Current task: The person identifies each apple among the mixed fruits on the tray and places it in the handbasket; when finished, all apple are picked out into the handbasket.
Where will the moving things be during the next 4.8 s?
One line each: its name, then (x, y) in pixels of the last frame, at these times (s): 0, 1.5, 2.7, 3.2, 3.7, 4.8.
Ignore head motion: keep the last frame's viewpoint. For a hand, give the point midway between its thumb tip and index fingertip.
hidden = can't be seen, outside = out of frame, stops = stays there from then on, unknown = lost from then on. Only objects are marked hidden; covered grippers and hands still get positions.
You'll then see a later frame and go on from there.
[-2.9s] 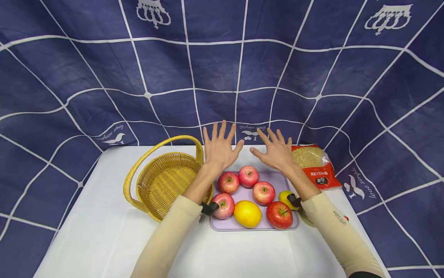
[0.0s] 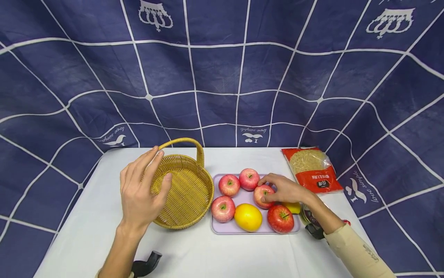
left hand: (159, 164) (132, 174) stops

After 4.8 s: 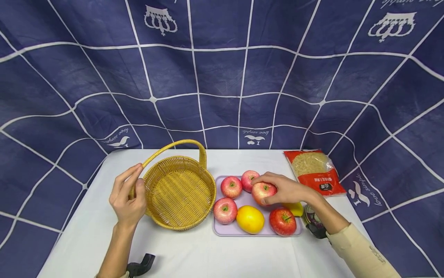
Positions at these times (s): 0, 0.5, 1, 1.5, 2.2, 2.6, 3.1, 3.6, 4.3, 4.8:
pink apple: (264, 192) (254, 190) (241, 191) (232, 189) (219, 188) (212, 188) (204, 189) (196, 188) (191, 183) (185, 180)
right hand: (256, 196) (246, 194) (233, 194) (222, 194) (208, 193) (201, 193) (192, 194) (185, 193) (178, 187) (174, 182)

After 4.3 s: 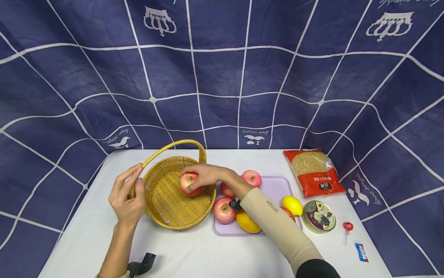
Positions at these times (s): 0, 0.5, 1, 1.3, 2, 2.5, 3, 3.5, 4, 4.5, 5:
pink apple: (191, 183) (185, 179) (179, 177) (179, 177) (178, 177) (172, 175) stops
right hand: (178, 187) (174, 181) (167, 179) (166, 179) (165, 178) (163, 173) (163, 172) (164, 171) (164, 170) (165, 172) (170, 176)

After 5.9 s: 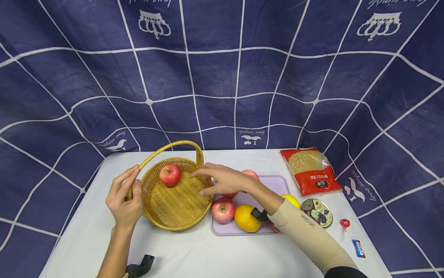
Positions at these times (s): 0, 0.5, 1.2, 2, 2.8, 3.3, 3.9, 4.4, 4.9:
dark red apple: (273, 227) (273, 227) (273, 227) (273, 227) (274, 218) (270, 219) (269, 219) (268, 215) (268, 214)
right hand: (191, 188) (213, 188) (244, 194) (266, 209) (270, 221) (267, 225) (265, 227) (265, 225) (265, 222)

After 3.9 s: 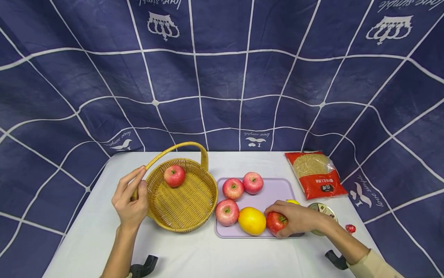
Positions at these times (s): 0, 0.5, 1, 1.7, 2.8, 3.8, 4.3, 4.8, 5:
dark red apple: (278, 223) (278, 221) (278, 219) (279, 218) (275, 208) (268, 203) (262, 201) (257, 198) (255, 198)
right hand: (269, 230) (270, 229) (270, 225) (270, 224) (266, 213) (258, 206) (253, 203) (249, 200) (247, 199)

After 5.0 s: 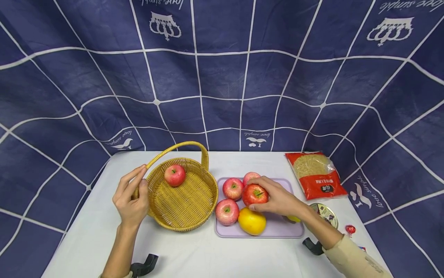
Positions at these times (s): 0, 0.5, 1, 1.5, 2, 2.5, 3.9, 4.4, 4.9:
dark red apple: (255, 197) (253, 193) (245, 192) (239, 191) (233, 189) (226, 189) (207, 187) (200, 191) (194, 192)
right hand: (247, 198) (242, 195) (236, 194) (229, 193) (223, 192) (215, 192) (197, 190) (190, 195) (184, 197)

